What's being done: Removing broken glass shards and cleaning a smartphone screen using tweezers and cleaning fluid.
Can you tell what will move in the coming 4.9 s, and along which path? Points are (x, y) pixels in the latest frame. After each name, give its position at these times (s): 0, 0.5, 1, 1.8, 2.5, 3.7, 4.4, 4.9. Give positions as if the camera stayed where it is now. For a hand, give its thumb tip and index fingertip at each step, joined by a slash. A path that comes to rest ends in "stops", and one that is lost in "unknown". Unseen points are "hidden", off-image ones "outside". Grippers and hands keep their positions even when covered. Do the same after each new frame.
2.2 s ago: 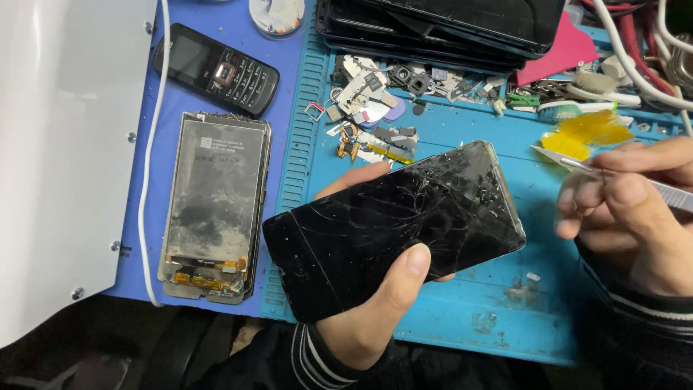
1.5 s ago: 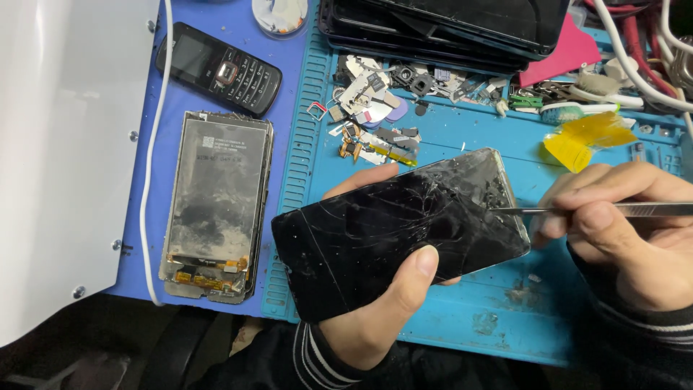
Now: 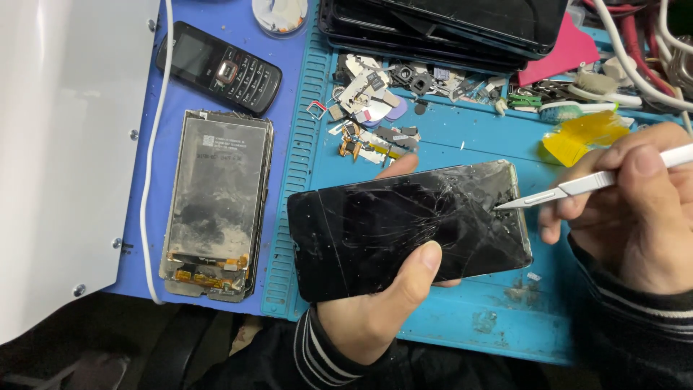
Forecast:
cracked black smartphone screen: (409, 230) (410, 207) (411, 190) (424, 191) (420, 181) (423, 186) stops
metal scalpel: (609, 179) (647, 137) (614, 154) (608, 191) (603, 194) (622, 187) (613, 182) (609, 193)
right hand: (651, 153)/(620, 161) (670, 116)/(612, 138) (635, 140)/(590, 146) (636, 166)/(609, 173) (641, 171)/(615, 171) (675, 167)/(643, 163) (681, 168)/(640, 158) (674, 168)/(632, 169)

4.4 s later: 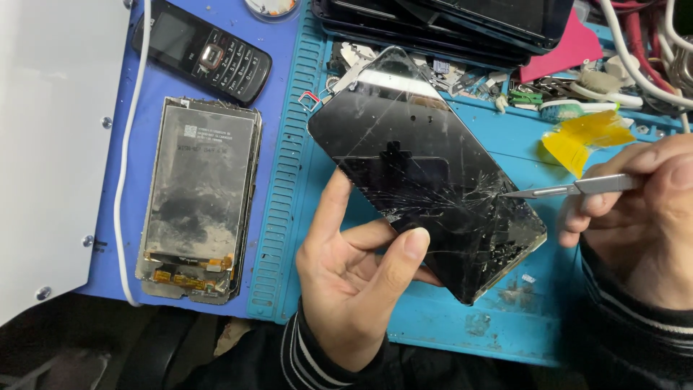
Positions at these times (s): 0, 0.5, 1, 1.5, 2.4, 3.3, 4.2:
cracked black smartphone screen: (428, 175) (430, 178) (433, 178) (415, 180) (411, 221) (412, 217) (410, 213)
metal scalpel: (620, 182) (617, 192) (622, 184) (612, 174) (589, 192) (589, 197) (585, 198)
left hand: (417, 246)/(364, 150) (417, 248)/(364, 153) (420, 248)/(369, 153) (413, 247)/(349, 157) (446, 277)/(444, 239) (452, 279)/(447, 247) (453, 276)/(451, 250)
right hand: outside/(649, 158) (688, 168)/(641, 169) outside/(645, 162) (668, 174)/(629, 159) (588, 186)/(584, 177) (580, 186)/(585, 187) (590, 188)/(607, 182)

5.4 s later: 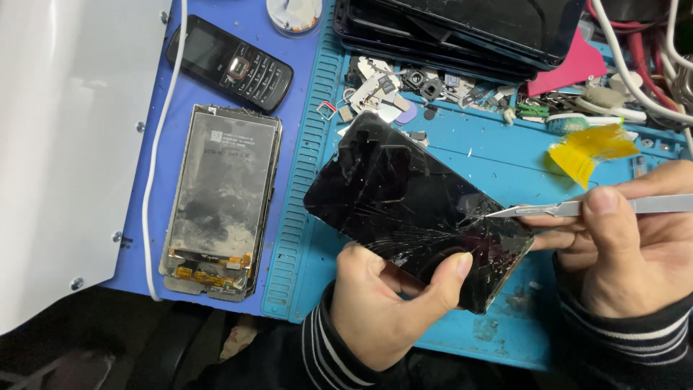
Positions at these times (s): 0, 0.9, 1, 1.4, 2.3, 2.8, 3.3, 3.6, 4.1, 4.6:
metal scalpel: (602, 206) (595, 201) (594, 200) (612, 195) (607, 209) (599, 204) (584, 199) (602, 200) (604, 203) (627, 206)
left hand: (460, 272)/(455, 248) (463, 270)/(465, 256) (461, 268)/(464, 254) (461, 270)/(459, 253) (467, 268)/(468, 249) (463, 263)/(459, 256) (460, 263)/(460, 247) (460, 265)/(459, 251) (463, 266)/(464, 255) (466, 269)/(468, 257)
right hand: (607, 193)/(620, 186) (587, 191)/(598, 193) (583, 191)/(590, 191) (609, 185)/(615, 182) (610, 199)/(628, 186) (597, 200)/(614, 187) (578, 189)/(583, 194) (596, 189)/(606, 200) (605, 196)/(625, 197) (606, 202)/(627, 191)

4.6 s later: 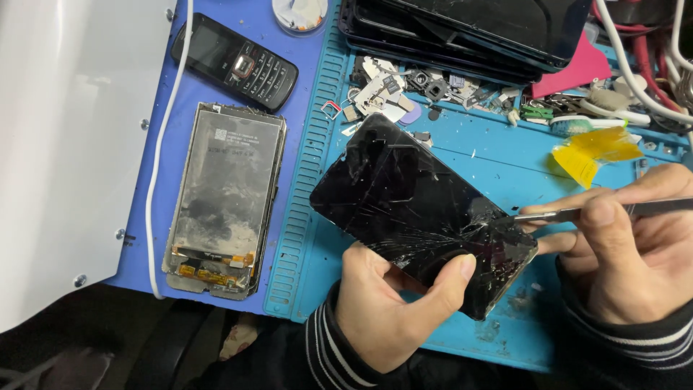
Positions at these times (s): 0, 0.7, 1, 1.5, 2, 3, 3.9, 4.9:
cracked black smartphone screen: (423, 216) (424, 217) (420, 205) (426, 198) (425, 203) (420, 219) stops
metal scalpel: (623, 210) (582, 199) (573, 183) (593, 183) (587, 187) (584, 203) (579, 202) (589, 203)
left hand: (466, 270)/(468, 258) (463, 267)/(466, 252) (450, 246)/(425, 228) (453, 239)/(416, 213) (452, 243)/(418, 215) (458, 270)/(462, 256) (457, 271)/(465, 250) (452, 264)/(455, 255)
right hand: (603, 206)/(622, 195) (575, 195)/(577, 191) (571, 181)/(568, 184) (586, 177)/(585, 180) (576, 184)/(569, 186) (577, 195)/(577, 196) (573, 198)/(578, 197) (581, 194)/(595, 197)

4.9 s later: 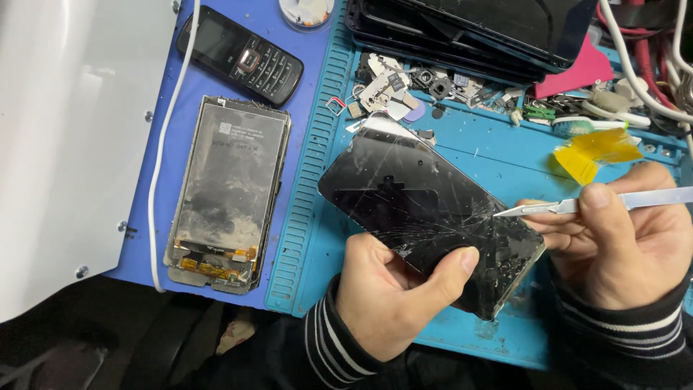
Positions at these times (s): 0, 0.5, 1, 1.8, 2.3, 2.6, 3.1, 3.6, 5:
metal scalpel: (604, 203) (596, 212) (594, 214) (594, 211) (596, 212) (599, 211) (596, 211) (600, 209) (617, 195)
left hand: (468, 262)/(471, 253) (472, 272)/(472, 227) (474, 270)/(473, 227) (471, 272)/(464, 211) (471, 272)/(469, 221) (478, 269)/(481, 233) (481, 275)/(487, 238) (479, 276)/(484, 239) (475, 280)/(475, 232)
right hand: (597, 193)/(611, 197) (584, 205)/(600, 206) (582, 203)/(596, 213) (587, 198)/(600, 207) (591, 200)/(607, 209) (590, 200)/(605, 206) (586, 202)/(596, 208) (593, 197)/(609, 205) (615, 183)/(629, 185)

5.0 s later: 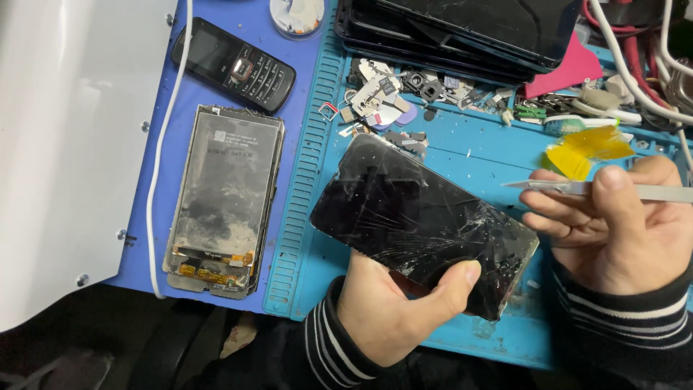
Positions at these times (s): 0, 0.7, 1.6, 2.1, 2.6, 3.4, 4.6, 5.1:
metal scalpel: (612, 191) (607, 198) (607, 201) (609, 197) (601, 204) (586, 198) (578, 199) (594, 198)
left hand: (467, 278)/(467, 230) (470, 279)/(465, 226) (470, 276)/(463, 215) (469, 277)/(469, 221) (472, 278)/(470, 223) (477, 278)/(478, 229) (476, 277)/(478, 238) (467, 272)/(455, 211)
right hand: (609, 178)/(624, 181) (606, 188)/(623, 181) (609, 190)/(628, 173) (604, 201)/(616, 174) (589, 204)/(611, 182) (568, 201)/(575, 195) (560, 202)/(565, 201) (575, 202)/(587, 189)

